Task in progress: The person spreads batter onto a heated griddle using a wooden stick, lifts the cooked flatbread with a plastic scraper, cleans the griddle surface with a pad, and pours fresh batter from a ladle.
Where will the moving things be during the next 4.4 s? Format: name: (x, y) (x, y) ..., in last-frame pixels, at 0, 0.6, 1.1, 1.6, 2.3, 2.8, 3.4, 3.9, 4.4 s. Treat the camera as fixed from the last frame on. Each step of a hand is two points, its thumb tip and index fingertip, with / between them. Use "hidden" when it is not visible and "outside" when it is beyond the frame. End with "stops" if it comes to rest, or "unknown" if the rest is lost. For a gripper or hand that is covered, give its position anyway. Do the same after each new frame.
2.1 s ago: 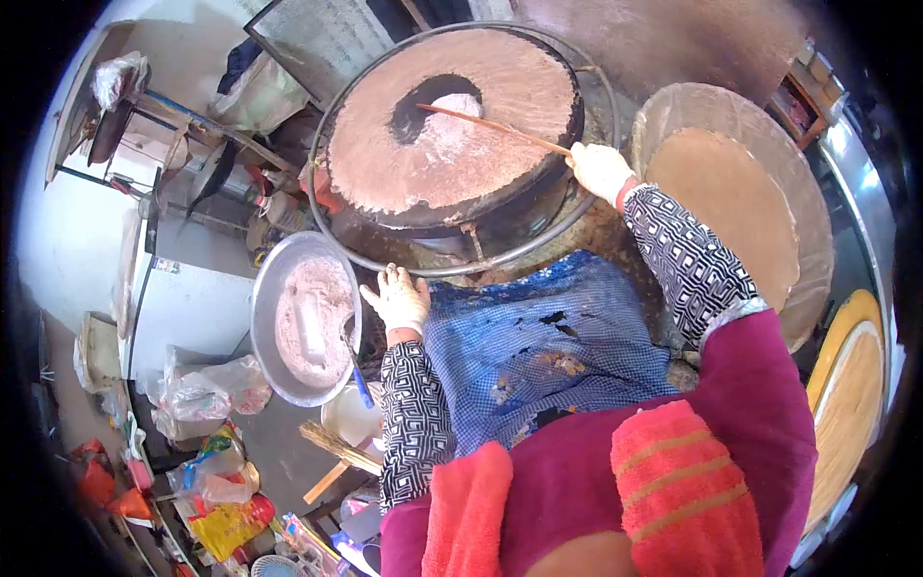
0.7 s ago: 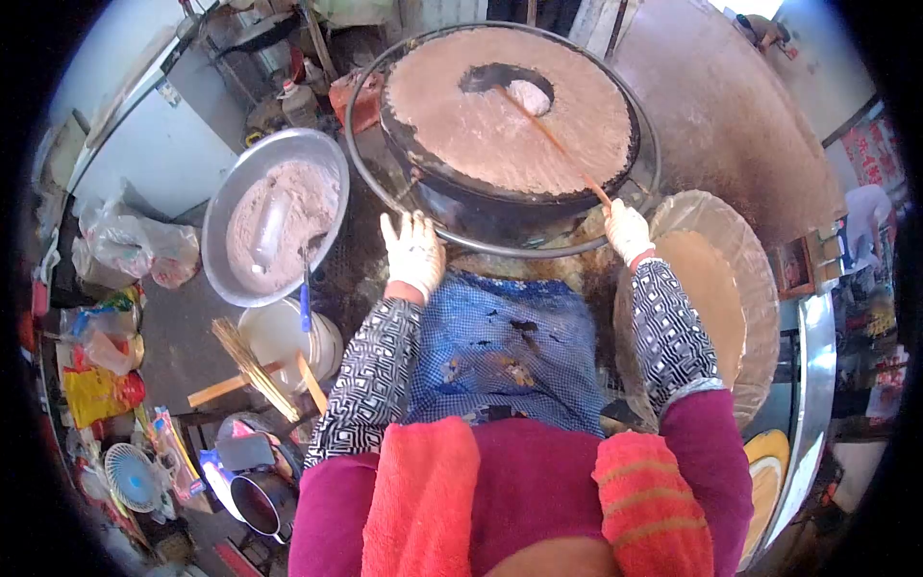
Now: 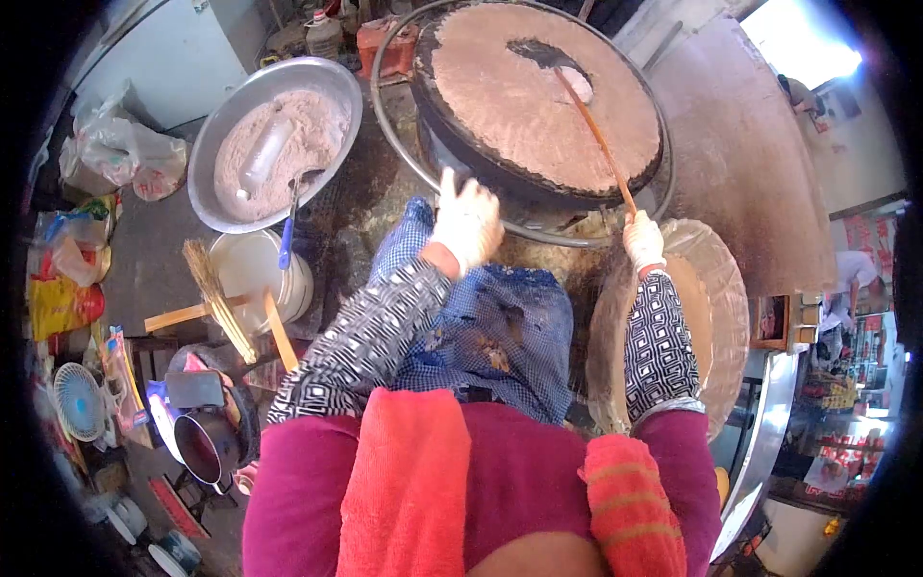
thin wooden spreading stick: (600, 140) (607, 141) (603, 147) (618, 149) (601, 134) (611, 149) (614, 147) (608, 161) (617, 160)
round rotating griddle with ring rail: (531, 115) (542, 113) (564, 112) (574, 112) (551, 105) (544, 114) (542, 108) (550, 110) (559, 120)
lump of pink dough: (574, 85) (584, 88) (608, 93) (610, 95) (597, 94) (591, 98) (597, 98) (596, 103) (610, 113)
left hand: (494, 229)/(483, 211) (442, 197)/(436, 172) (423, 164)/(423, 142) (469, 240)/(467, 201) (420, 166)/(415, 141) (480, 226)/(477, 195) (419, 172)/(416, 151) (485, 235)/(485, 205) (434, 204)/(430, 171)

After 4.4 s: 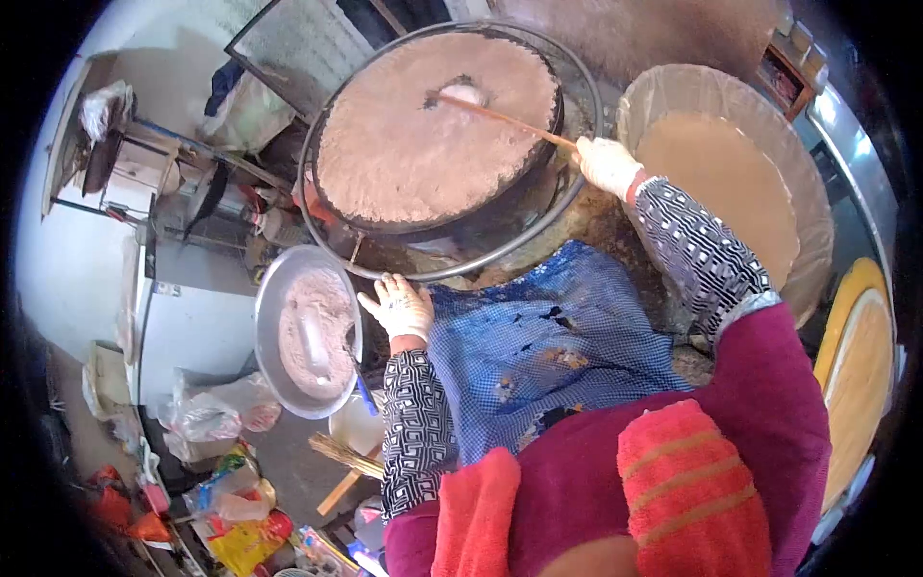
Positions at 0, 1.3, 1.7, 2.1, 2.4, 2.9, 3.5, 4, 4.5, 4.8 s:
thin wooden spreading stick: (509, 121) (485, 155) (501, 153) (473, 152) (483, 152) (443, 165) (461, 174) (422, 175) (469, 164) (400, 197)
metal ladle with blue handle: (358, 372) (358, 372) (358, 372) (358, 372) (352, 357) (354, 372) (341, 192) (394, 164) (316, 292) (340, 372)
lump of pink dough: (461, 98) (437, 98) (439, 94) (417, 97) (418, 89) (378, 109) (393, 112) (377, 125) (285, 253) (322, 344)
left hand: (424, 293)/(400, 274) (366, 279)/(367, 280) (419, 287)/(415, 287) (572, 307)/(557, 269) (386, 356)/(367, 343) (371, 401)/(348, 396) (368, 233)/(345, 218) (439, 190)/(419, 187) (320, 341)/(332, 335) (341, 391)/(343, 390)
right hand: (579, 154)/(586, 154) (530, 211)/(527, 193) (532, 197)/(530, 188) (499, 184)/(497, 174) (498, 196)/(497, 183) (469, 194)/(464, 185) (489, 227)/(486, 213) (467, 240)/(460, 235) (494, 195)/(491, 182) (449, 240)/(445, 225)

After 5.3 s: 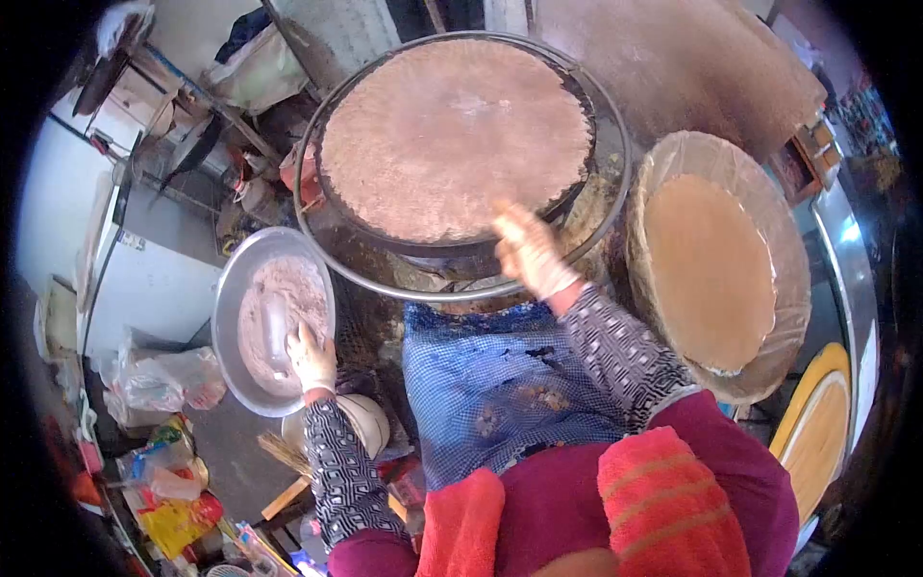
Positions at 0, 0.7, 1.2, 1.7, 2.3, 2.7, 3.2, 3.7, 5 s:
thin wooden spreading stick: (473, 180) (560, 159) (424, 249) (469, 212) (523, 170) (439, 241) (531, 122) (512, 162) (581, 171)
metal ladle with blue handle: (301, 332) (314, 367) stops
round rotating griddle with ring rail: (460, 156) (477, 145) (473, 161) (449, 136) (458, 161) stops
left hand: (327, 343)/(300, 320) (508, 308)/(486, 282) (517, 389)/(508, 368) (347, 298)/(334, 260) (429, 303)/(422, 289) (506, 308)/(492, 287) (535, 308)/(521, 280) (495, 300)/(487, 290) (365, 287)/(365, 283)
right hand: (496, 224)/(499, 204) (582, 214)/(574, 197) (475, 303)/(466, 281) (504, 265)/(494, 242) (549, 225)/(542, 207) (516, 293)/(506, 271) (578, 173)/(579, 172) (582, 229)/(562, 196) (628, 250)/(623, 232)

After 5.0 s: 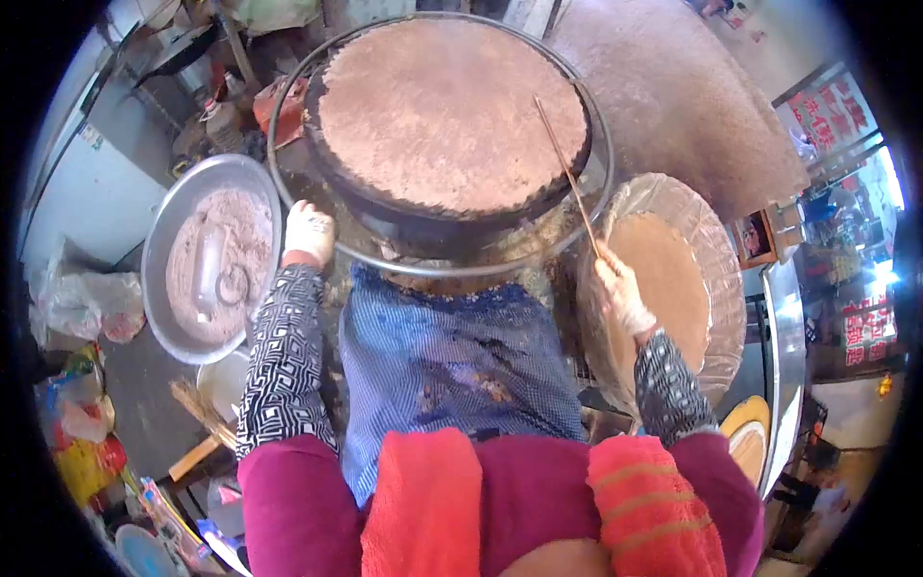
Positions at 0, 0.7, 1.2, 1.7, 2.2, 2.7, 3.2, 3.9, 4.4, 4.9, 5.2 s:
thin wooden spreading stick: (571, 180) (333, 415) (273, 464) (273, 464) hidden hidden hidden hidden hidden hidden hidden
long flat wooden paddle: (289, 441) (289, 441) (293, 434) (433, 199) (554, 211) (560, 256) (421, 242) (489, 232) (410, 186) (358, 219) (427, 247)
round rotating griddle with ring rail: (448, 134) (446, 132) (446, 132) (446, 132) (446, 132) (446, 132) (446, 132) (446, 132) (449, 128) (452, 132) (485, 149)
left hand: (323, 238)/(323, 234) (486, 384)/(478, 365) (474, 373)/(468, 357) (477, 375)/(474, 365) (561, 324)/(570, 289) (569, 255)/(568, 204) (425, 234)/(405, 179) (490, 224)/(483, 166) (358, 227)/(338, 184) (454, 317)/(444, 300) (463, 337)/(437, 277)
right hand: (598, 265)/(594, 247) (388, 439)/(378, 436) (302, 463)/(320, 473) (618, 391)/(595, 358) (581, 376)/(576, 366) (588, 371)/(583, 344) (497, 340)/(484, 311) (527, 334)/(516, 311) (464, 293)/(464, 260) (432, 302)/(429, 269) (508, 376)/(506, 337)

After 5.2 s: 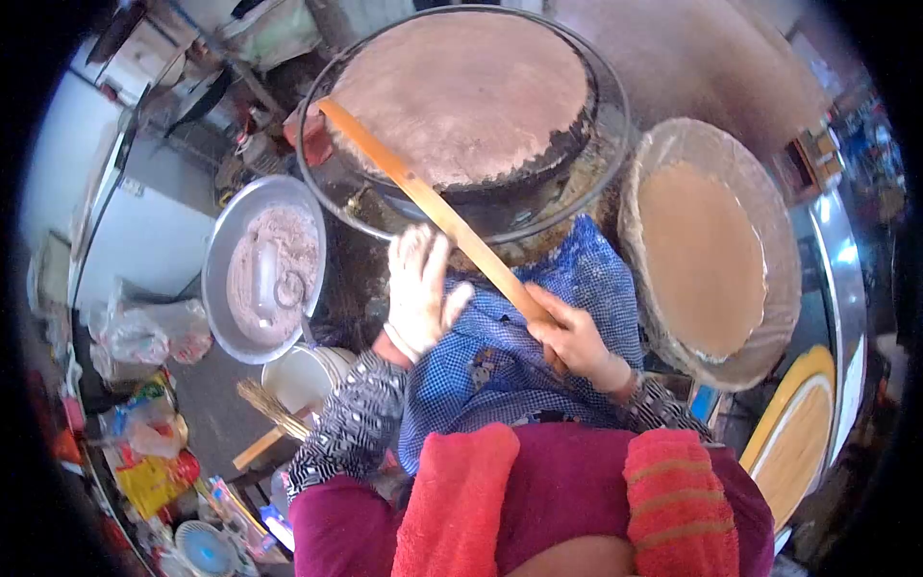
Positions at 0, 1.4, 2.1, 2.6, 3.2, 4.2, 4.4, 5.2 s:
long flat wooden paddle: (447, 219) (452, 185) (602, 224) (548, 202) (488, 188) (610, 200) (587, 206) (413, 197)
round rotating griddle with ring rail: (461, 115) (467, 116) (483, 113) (483, 113) (473, 113) stops
left hand: (476, 290)/(443, 237) (394, 247)/(382, 221) (615, 260)/(609, 194) (547, 210)/(535, 159) (367, 219)/(342, 186) (605, 211)/(609, 153) (580, 193)/(585, 142) (398, 191)/(383, 154)
right hand: (532, 328)/(528, 292) (532, 256)/(526, 223) (616, 357)/(623, 327) (596, 315)/(583, 294) (560, 319)/(565, 282) (629, 349)/(634, 317) (607, 319)/(603, 300) (481, 279)/(475, 257)

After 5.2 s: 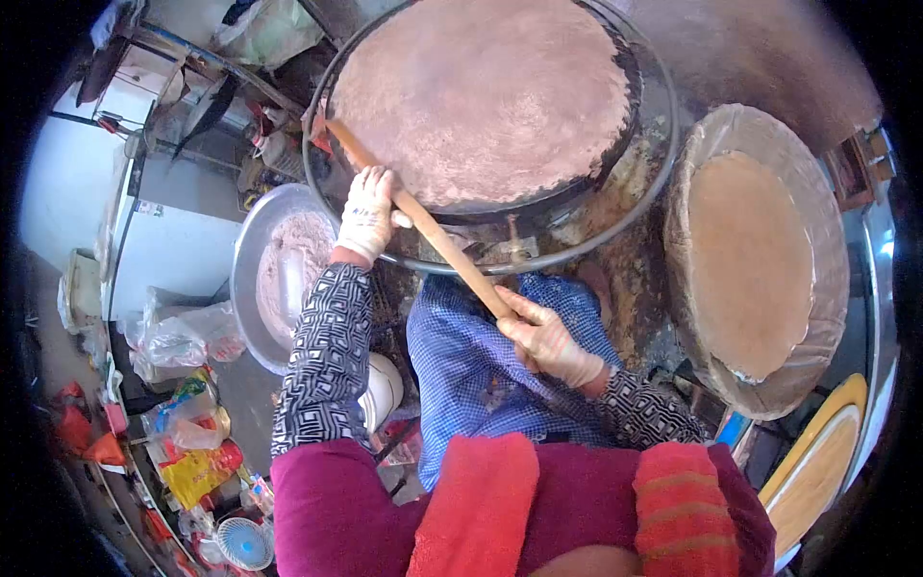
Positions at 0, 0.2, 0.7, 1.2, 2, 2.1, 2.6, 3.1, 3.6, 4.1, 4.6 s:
long flat wooden paddle: (425, 225) (457, 211) (421, 232) (600, 242) (476, 200) (450, 208) (440, 236) (635, 241) (492, 184) (471, 228) (517, 181)
left hand: (411, 213)/(390, 171) (443, 207)/(416, 142) (392, 208)/(374, 166) (589, 233)/(584, 167) (418, 269)/(405, 246) (426, 267)/(414, 253) (542, 357)/(534, 317) (624, 225)/(628, 163) (473, 162)/(454, 119) (376, 254)/(350, 218) (531, 283)/(518, 276)
right hand: (503, 328)/(498, 294) (521, 332)/(522, 296) (482, 317)/(480, 284) (627, 381)/(625, 351) (541, 308)/(543, 271) (518, 304)/(520, 268) (530, 328)/(527, 288) (640, 386)/(639, 354) (563, 290)/(549, 262) (564, 326)/(562, 285) (575, 287)/(574, 254)

